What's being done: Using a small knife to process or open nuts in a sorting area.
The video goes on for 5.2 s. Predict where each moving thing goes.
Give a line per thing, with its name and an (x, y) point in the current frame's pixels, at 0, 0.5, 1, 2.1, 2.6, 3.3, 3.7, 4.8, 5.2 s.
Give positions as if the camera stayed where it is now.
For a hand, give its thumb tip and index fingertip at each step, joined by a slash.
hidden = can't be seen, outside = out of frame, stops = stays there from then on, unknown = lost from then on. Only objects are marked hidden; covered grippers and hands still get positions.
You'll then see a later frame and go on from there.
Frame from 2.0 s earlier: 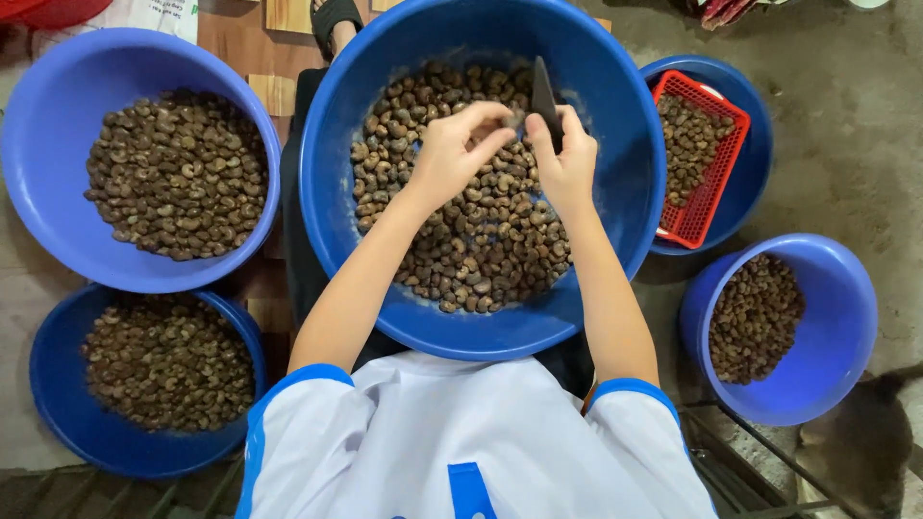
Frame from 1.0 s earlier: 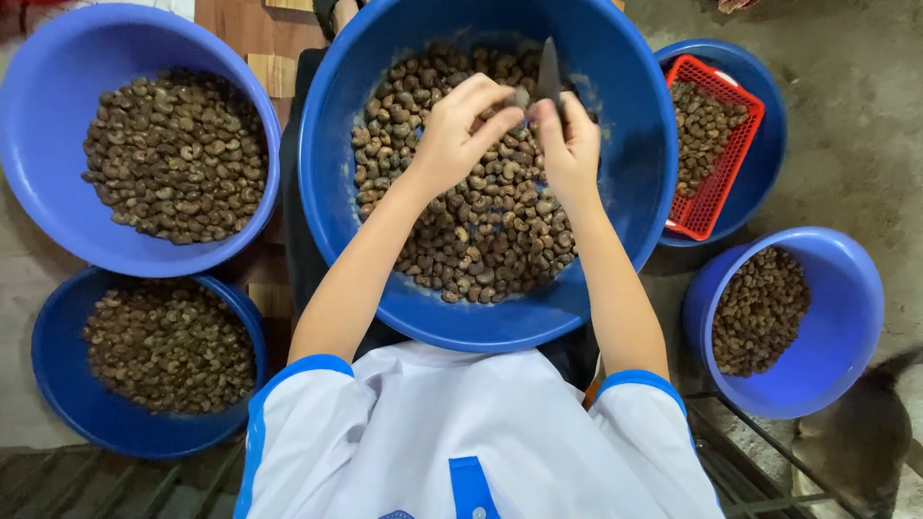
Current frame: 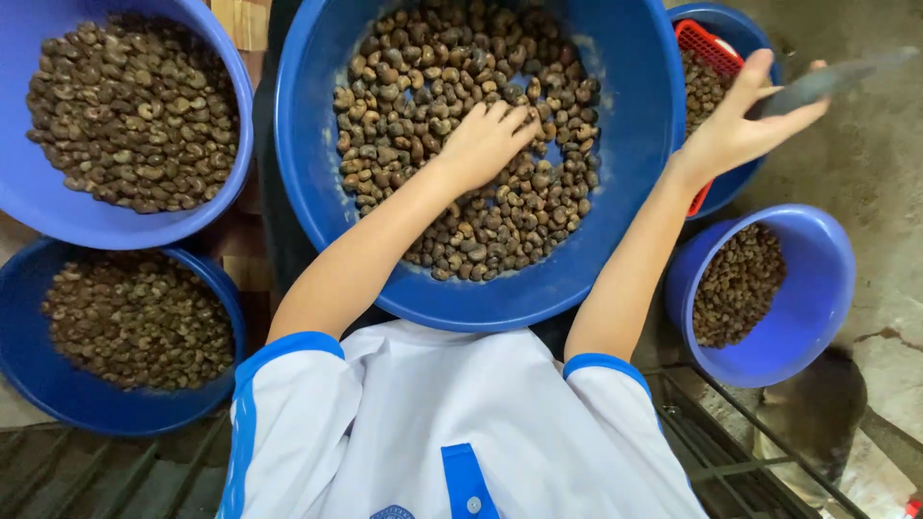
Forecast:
small knife: (822, 84) (586, 41) (580, 40) (571, 52) (528, 61) (554, 46) (520, 72) (578, 40) (553, 48)
brown cashew nut: hidden hidden (539, 102) (525, 84) (500, 63) (525, 84) (501, 80) hidden hidden
brown cashew nut: hidden hidden hidden hidden hidden hidden hidden (533, 94) (518, 66)
left hand: (507, 140)/(529, 117) (508, 138)/(511, 129) (534, 105)/(541, 114) (527, 102)/(528, 79) (503, 82)/(498, 58) (529, 98)/(526, 74) (509, 92)/(496, 87) (543, 112)/(544, 123) (519, 81)/(521, 99)
right hand: (761, 60)/(818, 61) (560, 64)/(576, 58) (554, 75)/(557, 78) (544, 78)/(541, 76) (539, 81)/(549, 103) (545, 80)/(526, 88) (534, 91)/(538, 96) (552, 83)/(546, 80) (551, 76)/(550, 78)

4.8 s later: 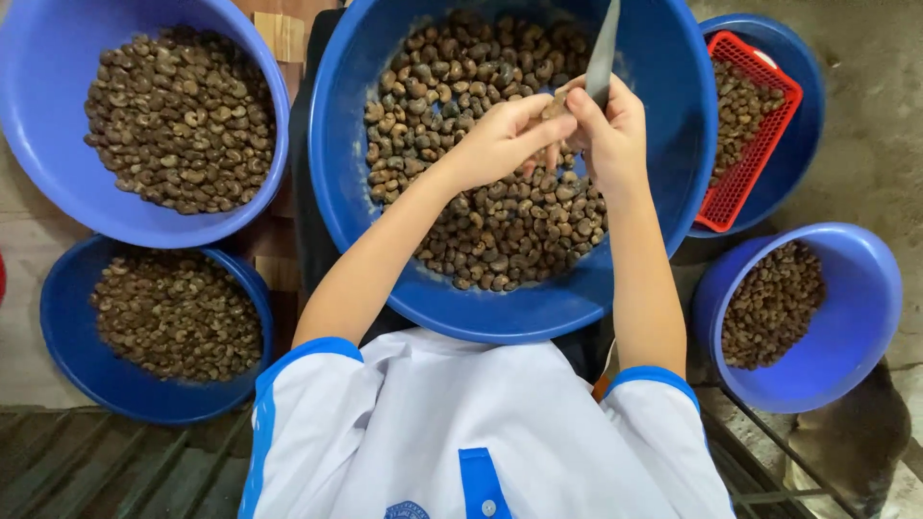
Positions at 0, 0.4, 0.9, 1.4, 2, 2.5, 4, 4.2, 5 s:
small knife: (603, 55) (578, 62) (584, 37) (544, 73) (552, 63) (581, 52) (641, 63) (606, 62) (576, 69)
brown cashew nut: (557, 107) (542, 79) (573, 111) (528, 84) (535, 68) (555, 93) hidden hidden hidden
brown cashew nut: hidden hidden hidden hidden hidden hidden hidden (569, 84) (557, 69)
left hand: (566, 125)/(566, 135) (543, 94)/(544, 111) (563, 115)/(563, 126) (528, 96)/(515, 98) (529, 74)/(530, 100) (556, 103)/(557, 107) (539, 145)/(546, 132) (559, 94)/(575, 77) (553, 82)/(573, 76)
right hand: (576, 96)/(569, 93) (575, 89)/(574, 91) (577, 70)/(577, 93) (555, 89)/(568, 107) (562, 88)/(570, 98) (571, 75)/(571, 68) (625, 67)/(634, 72) (584, 101)/(584, 94) (578, 99)/(571, 92)

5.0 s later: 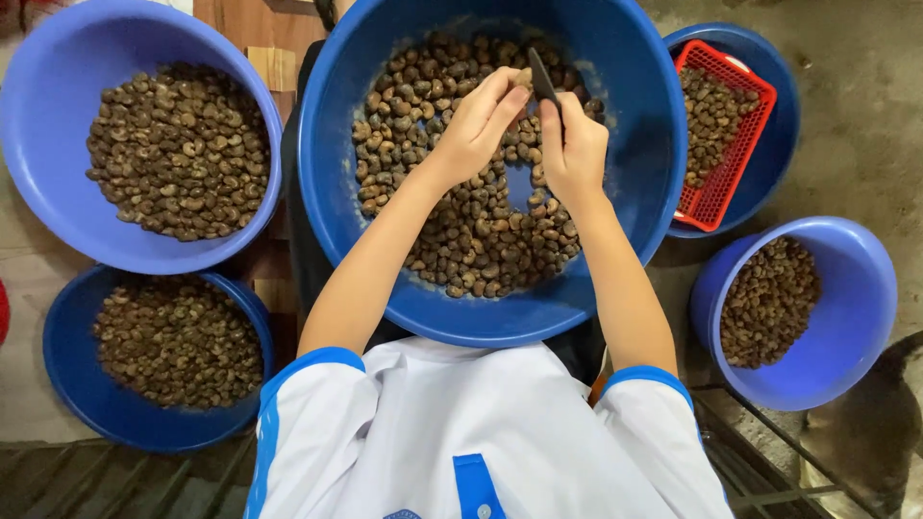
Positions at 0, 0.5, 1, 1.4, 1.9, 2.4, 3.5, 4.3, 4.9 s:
small knife: (542, 78) (532, 77) (560, 69) (561, 70) (571, 79) (559, 74) (566, 65) (572, 77) (545, 90)
brown cashew nut: (522, 78) (511, 61) (530, 107) (519, 85) (516, 108) (532, 101) (533, 102) hidden hidden
brown cashew nut: hidden hidden hidden hidden hidden hidden hidden (540, 103) (520, 90)
left hand: (519, 90)/(539, 84) (506, 75)/(522, 84) (528, 120)/(517, 97) (523, 107)/(521, 80) (513, 123)/(514, 96) (533, 119)/(532, 103) (531, 117)/(521, 102) (531, 107)/(532, 97) (518, 102)/(524, 100)
right hand: (545, 105)/(539, 99) (544, 97)/(550, 102) (553, 97)/(545, 105) (558, 97)/(558, 106) (560, 103)/(558, 110) (552, 107)/(534, 106) (554, 88)/(549, 94) (548, 110)/(547, 100) (549, 110)/(546, 109)

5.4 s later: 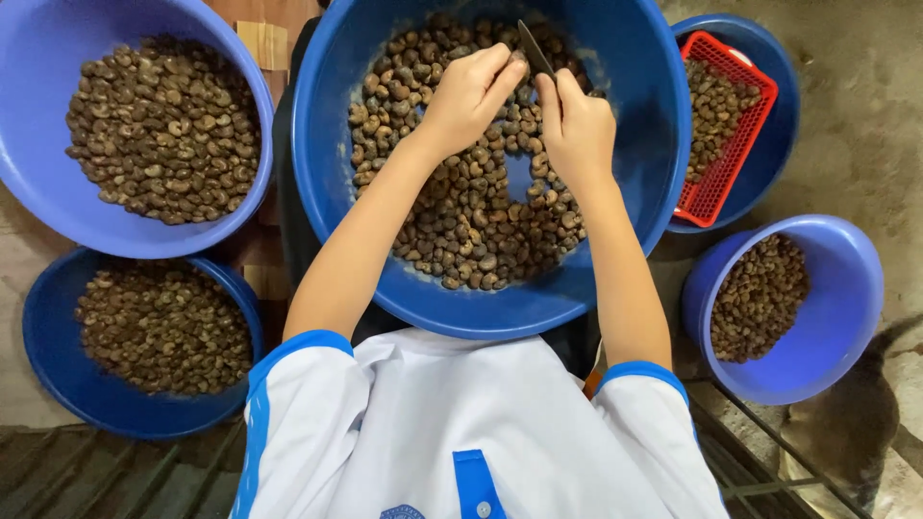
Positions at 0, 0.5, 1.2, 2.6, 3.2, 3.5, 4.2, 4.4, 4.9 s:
small knife: (537, 52) (555, 67) (540, 82) (751, 57) (728, 81) (718, 84) (696, 73) (656, 72) (565, 77)
brown cashew nut: (518, 59) (530, 113) (526, 75) hidden hidden hidden hidden hidden hidden
left hand: (522, 68)/(515, 86) (537, 122)/(525, 103) (527, 94)/(531, 82) (553, 273)/(572, 253) (451, 177)/(410, 111) (523, 253)/(514, 235) (466, 132)/(476, 105) (488, 123)/(498, 107) (537, 121)/(527, 109)
right hand: (547, 78)/(549, 96) (547, 94)/(540, 96) (551, 92)/(556, 107) (731, 48)/(770, 35) (710, 59)/(745, 38) (707, 56)/(724, 35) (680, 62)/(693, 43) (639, 72)/(652, 59) (552, 109)/(547, 107)

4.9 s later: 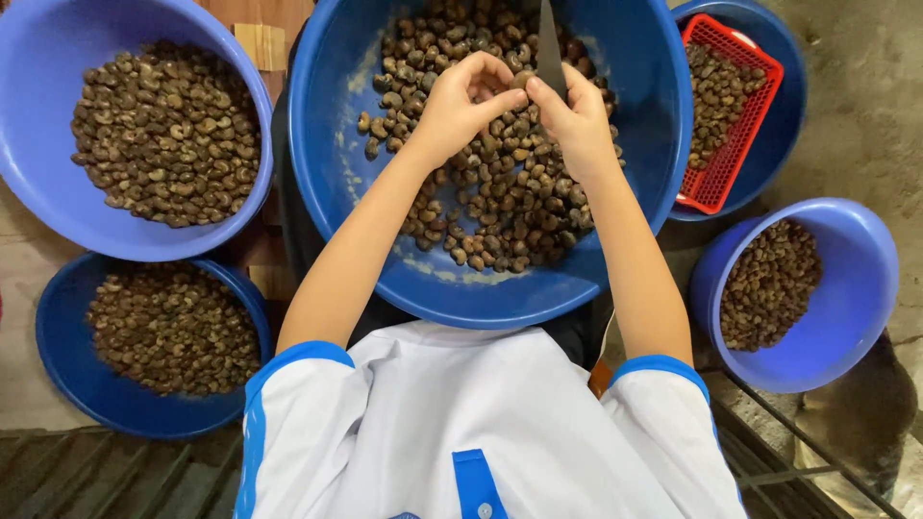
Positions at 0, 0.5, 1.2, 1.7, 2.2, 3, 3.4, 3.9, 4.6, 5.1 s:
small knife: (549, 49) (557, 50) (538, 68) (556, 55) (557, 46) (556, 51) (519, 74) (578, 26) (605, 41) (542, 60)
brown cashew nut: (524, 81) (522, 66) (507, 47) (531, 91) (517, 68) (527, 88) (503, 75) (522, 81) hidden hidden
left hand: (521, 97)/(511, 85) (516, 82)/(525, 79) (506, 63)/(519, 66) (529, 105)/(528, 83) (520, 87)/(521, 63) (529, 102)/(531, 86) (507, 86)/(504, 84) (519, 92)/(515, 91) (456, 104)/(457, 98) (477, 88)/(469, 93)
right hand: (537, 84)/(532, 83) (541, 79)/(546, 73) (552, 83)/(560, 86) (547, 83)/(546, 82) (550, 82)/(552, 83) (547, 86)/(538, 88) (530, 89)/(541, 100) (574, 57)/(570, 79) (570, 69)/(585, 54) (552, 87)/(559, 77)

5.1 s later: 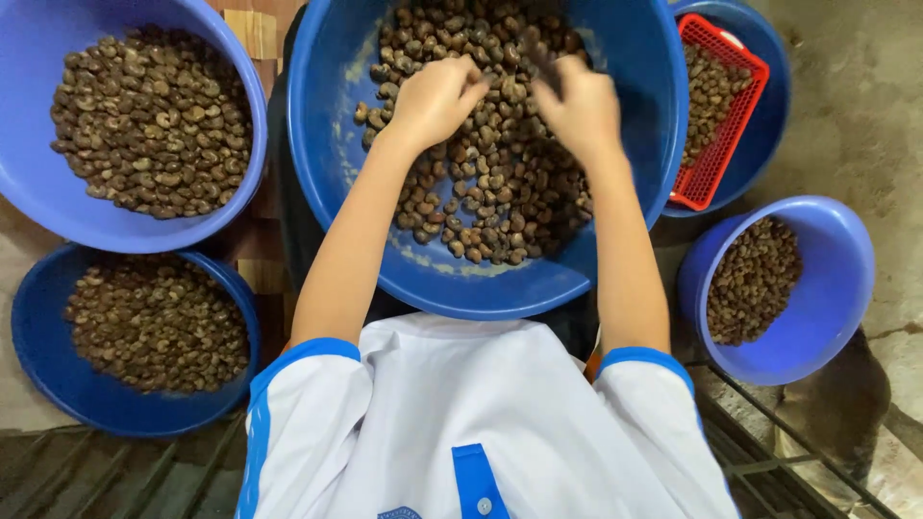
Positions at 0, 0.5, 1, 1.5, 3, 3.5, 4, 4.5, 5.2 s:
small knife: (542, 61) (613, 50) (535, 73) (540, 62) (577, 58) (542, 70) (610, 52) (726, 14) (567, 24)
brown cashew nut: hidden (525, 53) (519, 65) (514, 63) (536, 87) (519, 64) hidden hidden hidden
left hand: (478, 86)/(469, 91) (513, 65)/(525, 64) (516, 77)/(527, 78) (510, 77)/(521, 75) (538, 102)/(553, 80) (514, 75)/(517, 79) (531, 98)/(531, 93) (510, 99)/(511, 96) (536, 47)/(536, 46)
right hand: (552, 87)/(559, 78) (607, 87)/(605, 87) (548, 96)/(548, 94) (554, 86)/(564, 97) (557, 93)/(545, 99) (551, 89)/(560, 94) (574, 78)/(578, 78) outside (548, 48)/(548, 40)

